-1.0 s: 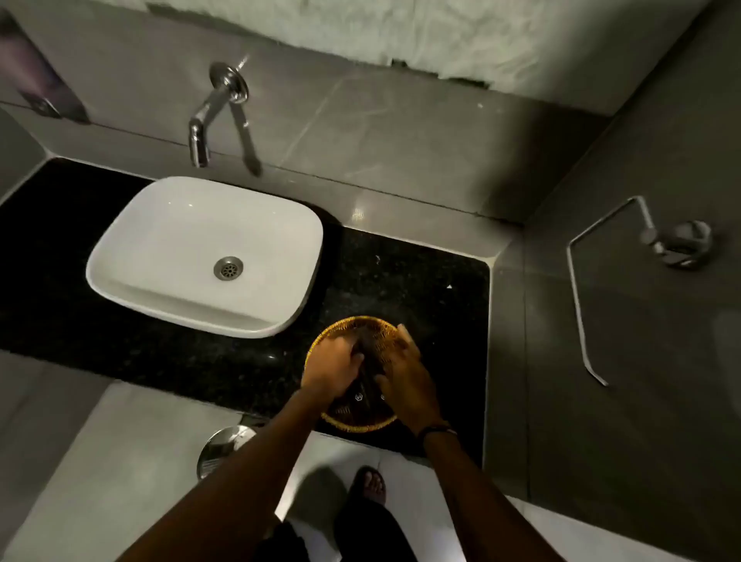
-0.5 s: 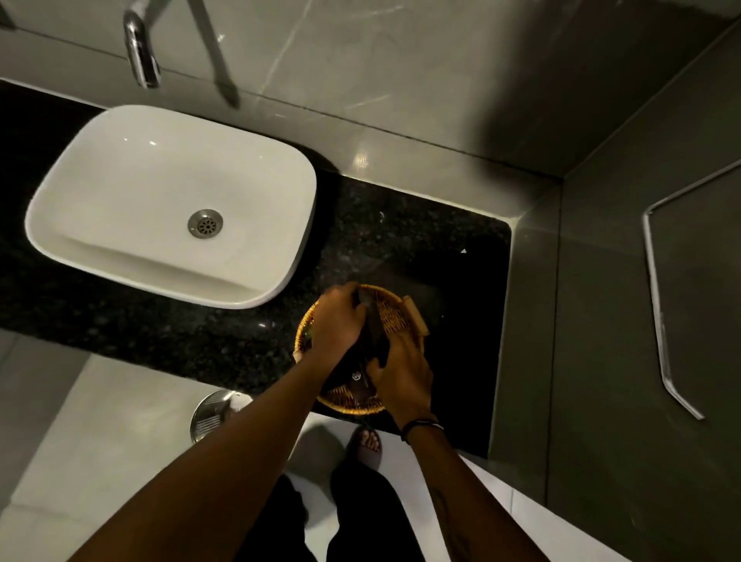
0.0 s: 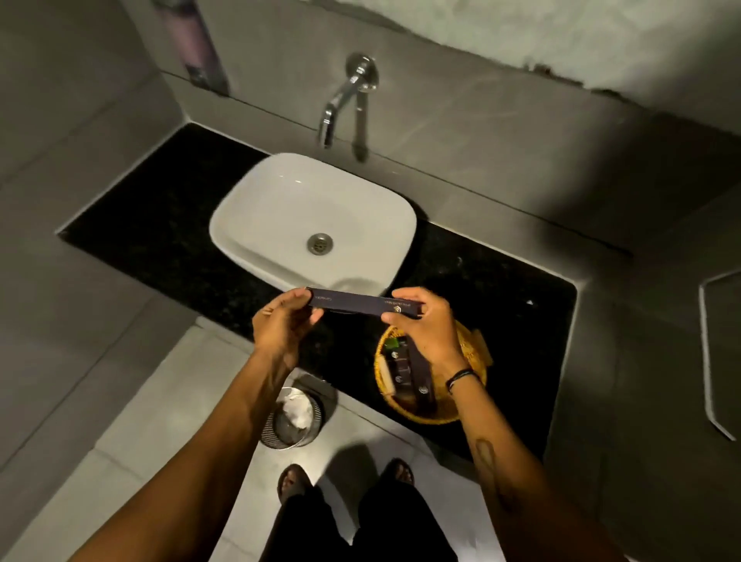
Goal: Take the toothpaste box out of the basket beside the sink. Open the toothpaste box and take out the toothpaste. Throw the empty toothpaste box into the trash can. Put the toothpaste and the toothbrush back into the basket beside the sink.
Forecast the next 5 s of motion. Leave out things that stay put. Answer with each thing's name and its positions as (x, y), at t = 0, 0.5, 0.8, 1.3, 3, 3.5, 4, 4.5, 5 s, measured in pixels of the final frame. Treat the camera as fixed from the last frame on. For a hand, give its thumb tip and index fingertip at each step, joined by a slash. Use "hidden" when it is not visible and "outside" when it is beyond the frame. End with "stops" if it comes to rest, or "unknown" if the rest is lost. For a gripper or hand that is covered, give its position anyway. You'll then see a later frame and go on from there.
long dark toothpaste box: (364, 304) (269, 277) (273, 267) (252, 245) (280, 402) (293, 417) stops
white toothbrush: hidden hidden hidden hidden (210, 462) (249, 451) (238, 403) (337, 339) (444, 342)
small red-capped toothpaste tube: hidden hidden hidden hidden (200, 486) (228, 465) (219, 394) (261, 339) (364, 333)
left hand: (311, 300)/(309, 295) (186, 312)/(183, 304) (178, 309)/(174, 292) (197, 318)/(203, 295) (201, 482)/(201, 479) (228, 464)/(230, 463) (218, 398)/(214, 392) (268, 337)/(257, 335) (370, 331)/(369, 327)
right hand: (385, 321)/(393, 300) (287, 269)/(289, 262) (289, 260)/(291, 254) (208, 229)/(204, 179) (282, 430)/(285, 419) (259, 415)/(261, 413) (245, 397)/(248, 403) (342, 337)/(341, 337) (444, 343)/(441, 338)

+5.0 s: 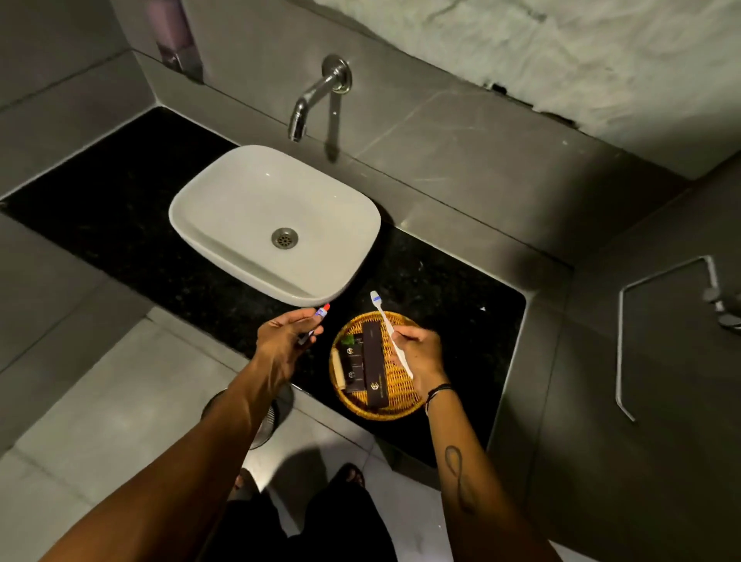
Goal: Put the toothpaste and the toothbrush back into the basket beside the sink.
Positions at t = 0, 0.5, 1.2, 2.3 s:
small red-capped toothpaste tube: (314, 322) (334, 331) (328, 339) (396, 341)
left hand: (319, 320)/(319, 316) (338, 331)/(337, 324) (332, 338)/(328, 332) (361, 349)/(357, 346)
right hand: (393, 336)/(391, 332) (395, 344)/(396, 341) (397, 336)/(396, 338) (413, 327)/(407, 325)

